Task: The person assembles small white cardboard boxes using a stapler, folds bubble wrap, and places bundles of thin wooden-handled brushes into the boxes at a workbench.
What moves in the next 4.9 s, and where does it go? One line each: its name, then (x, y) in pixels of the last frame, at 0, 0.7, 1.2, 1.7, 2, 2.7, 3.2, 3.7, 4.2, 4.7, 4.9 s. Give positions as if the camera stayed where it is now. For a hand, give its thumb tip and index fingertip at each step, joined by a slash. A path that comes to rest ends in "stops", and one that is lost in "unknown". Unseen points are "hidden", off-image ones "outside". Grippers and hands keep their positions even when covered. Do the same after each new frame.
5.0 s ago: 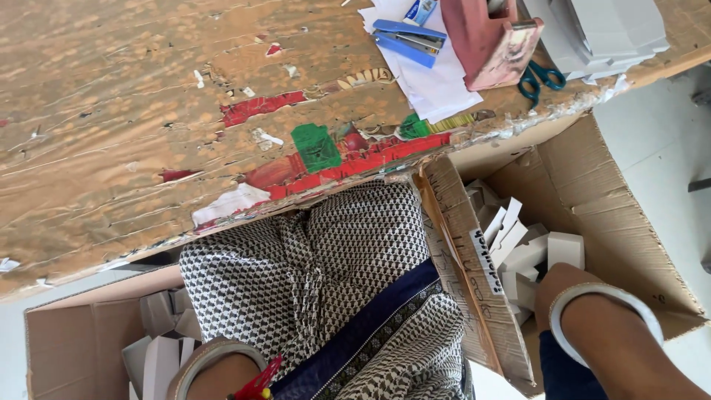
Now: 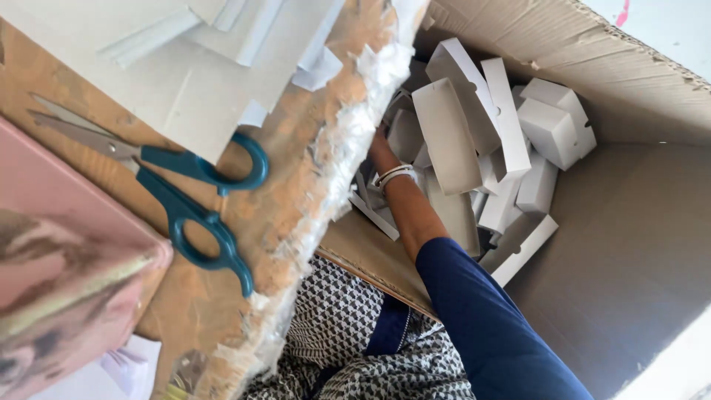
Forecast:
bubble wrap sheet: hidden hidden (348, 160) outside outside outside outside outside outside outside outside
right hand: (344, 125)/(351, 107) (358, 122)/(357, 103) (362, 130)/(358, 118) outside outside outside outside outside outside outside outside

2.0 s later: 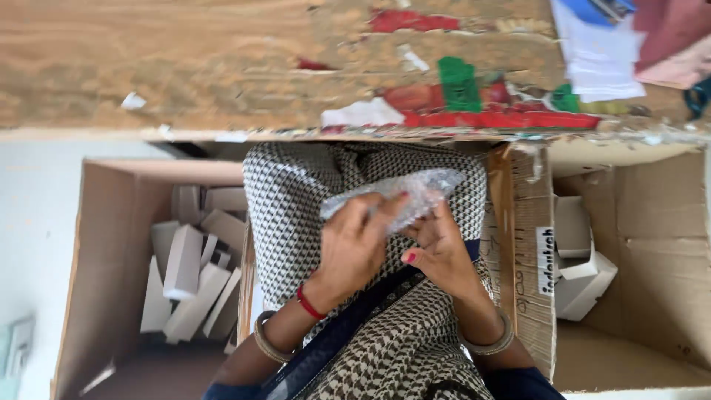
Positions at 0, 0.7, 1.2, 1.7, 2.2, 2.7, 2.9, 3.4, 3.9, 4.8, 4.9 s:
bubble wrap sheet: (394, 194) (283, 276) (328, 259) (273, 298) (341, 191) (344, 101) (350, 90) (360, 100) (353, 96) (338, 78) outside
white cardboard box tray: (183, 261) (183, 261) (183, 261) (21, 301) (344, 50) (333, 34) (333, 34) (333, 34) (333, 34) (339, 26) outside
left hand: (385, 226)/(397, 195) (296, 289)/(293, 280) (151, 300)/(117, 313) (26, 350)/(27, 336) (293, 99)/(306, 74) (281, 64)/outside (277, 60)/(235, 2) (294, 50)/(306, 50) (307, 62)/(310, 17) (309, 61)/(311, 46) (294, 21)/(303, 15)
right hand: (406, 243)/(409, 191) (317, 265)/(295, 225) (348, 234)/(344, 229) (311, 288)/(295, 287) (383, 169)/(371, 159) (396, 51)/(384, 39) (394, 20)/(398, 11) (396, 36)/(383, 44) (370, 43)/(364, 27) (369, 66)/(365, 36) (379, 38)/(370, 13)

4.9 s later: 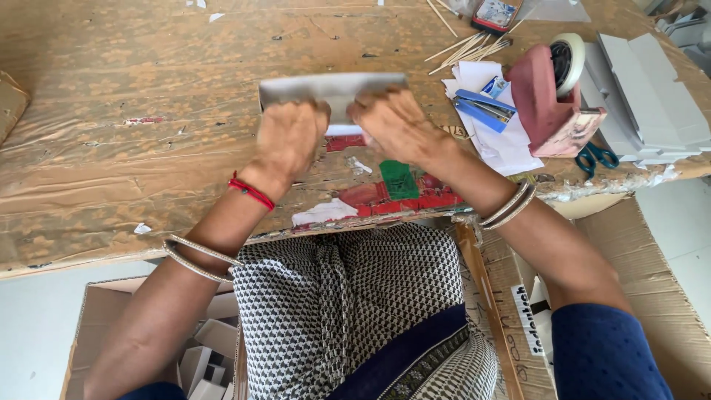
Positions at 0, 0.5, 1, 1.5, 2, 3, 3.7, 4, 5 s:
bubble wrap sheet: (339, 109) (345, 147) (374, 132) stops
white cardboard box tray: (336, 102) (342, 150) (346, 141) (353, 144) stops
white paper sheet: hidden hidden hidden (501, 147) (500, 145) (510, 141) (501, 136) (500, 125) (473, 146)
left hand: (304, 134)/(311, 128) (334, 188)/(350, 161) (331, 181)/(352, 157) (385, 169)/(392, 154) (481, 164)/(496, 146) (480, 168)/(493, 138) (478, 172)/(492, 138) (492, 170)/(496, 147) (453, 148)/(437, 92)
right hand: (371, 137)/(361, 122) (387, 196)/(368, 168) (546, 319)/(535, 316) (502, 131)/(494, 131) (502, 124)/(496, 123) (517, 157)/(524, 139) (513, 135)/(524, 132) (508, 123)/(520, 116) (504, 133)/(481, 110)

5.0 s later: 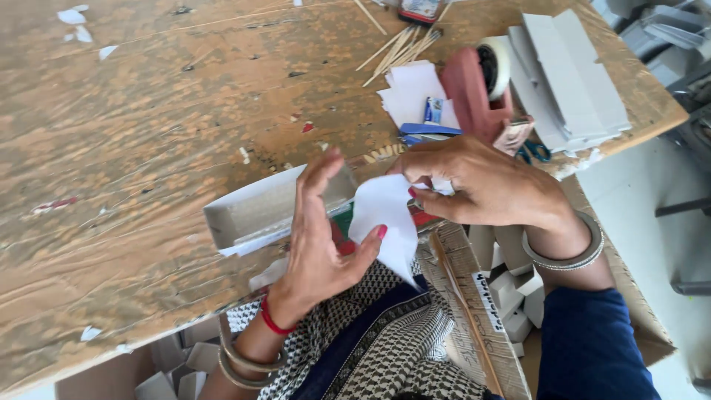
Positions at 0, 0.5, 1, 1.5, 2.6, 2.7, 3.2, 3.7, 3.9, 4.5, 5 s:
white cardboard box tray: (278, 207) (278, 207) (278, 207) (278, 207) (278, 207) (278, 207) (278, 207) (278, 207) (258, 204) (268, 208) (268, 208)
white paper sheet: (386, 217) (253, 204) (270, 202) (310, 186) (242, 221) stops
small blue and white packet: (433, 110) (433, 110) (433, 110) (433, 110) (423, 117) (425, 119) (431, 107) (272, 202) stops
left hand: (368, 216)/(343, 164) (223, 214)/(223, 202) (211, 201)/(202, 189) (279, 207)/(292, 188) (272, 217)/(278, 196) (276, 217)/(279, 195) (280, 219)/(278, 188) (262, 211)/(267, 191) (268, 213)/(266, 194) (164, 211)/(166, 192) outside
right hand: (417, 195)/(392, 172) (313, 149)/(332, 143) (326, 177)/(322, 178) (364, 145)/(364, 139) (432, 105)/(434, 94) (432, 109)/(433, 97) (440, 104)/(436, 88) (307, 160)/(302, 147) (287, 206)/(283, 196) (336, 245)/(326, 239) (409, 199)/(394, 195)

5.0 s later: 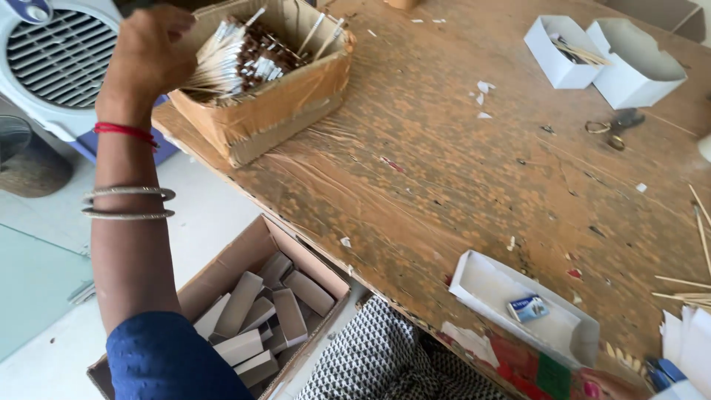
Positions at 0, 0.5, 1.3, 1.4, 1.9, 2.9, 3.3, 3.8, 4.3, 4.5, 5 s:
large bundle of wooden brushes: (235, 58) (235, 58) (259, 29) (267, 33) (248, 4) (357, 79) (381, 134) (371, 141) (369, 135) stops
small bundle of wooden brushes: hidden hidden hidden hidden hidden hidden hidden (419, 147) (469, 170) (449, 222) outside
left hand: (191, 49)/(194, 20) (258, 94)/(240, 44) (256, 71)/(261, 66) (235, 79)/(256, 60) (189, 50)/(235, 59) (357, 138)/(355, 75) (379, 167)/(377, 143) (369, 126)/(333, 110) (362, 137)/(366, 118) (376, 193)/(386, 176) outside
right hand: (590, 392)/(576, 372) (397, 165)/(389, 134) (227, 75)/(274, 59) (229, 68)/(285, 24) (223, 43)/outside (336, 138)/(395, 96) (355, 173)/(403, 135) (389, 155)/(411, 165) (416, 194)/(440, 175) (397, 243)/(437, 220) outside

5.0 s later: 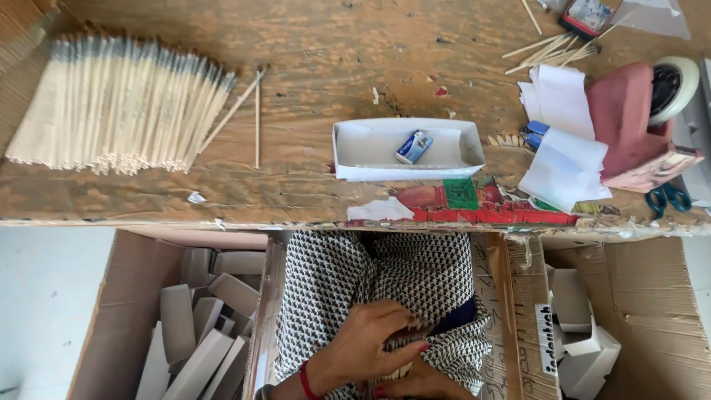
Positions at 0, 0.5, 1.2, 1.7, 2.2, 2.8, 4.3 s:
small bundle of wooden brushes: (402, 347) (425, 356) (421, 329) (427, 307) (424, 310) (427, 311) (441, 305)
a few thin wooden brushes: hidden hidden hidden (393, 310) (374, 303) (376, 302) (360, 261)
left hand: (419, 353)/(414, 324) (435, 332)/(446, 306) (382, 303)/(407, 277) (395, 306)/(397, 300) (394, 299)/(396, 297) (397, 301)/(397, 304) (365, 273)/(359, 279)
right hand: (379, 380)/(369, 342) (402, 386)/(392, 366) (406, 372)/(397, 353) (405, 336)/(403, 316) (402, 338)/(399, 320) (406, 339)/(402, 325) (418, 326)/(416, 315)

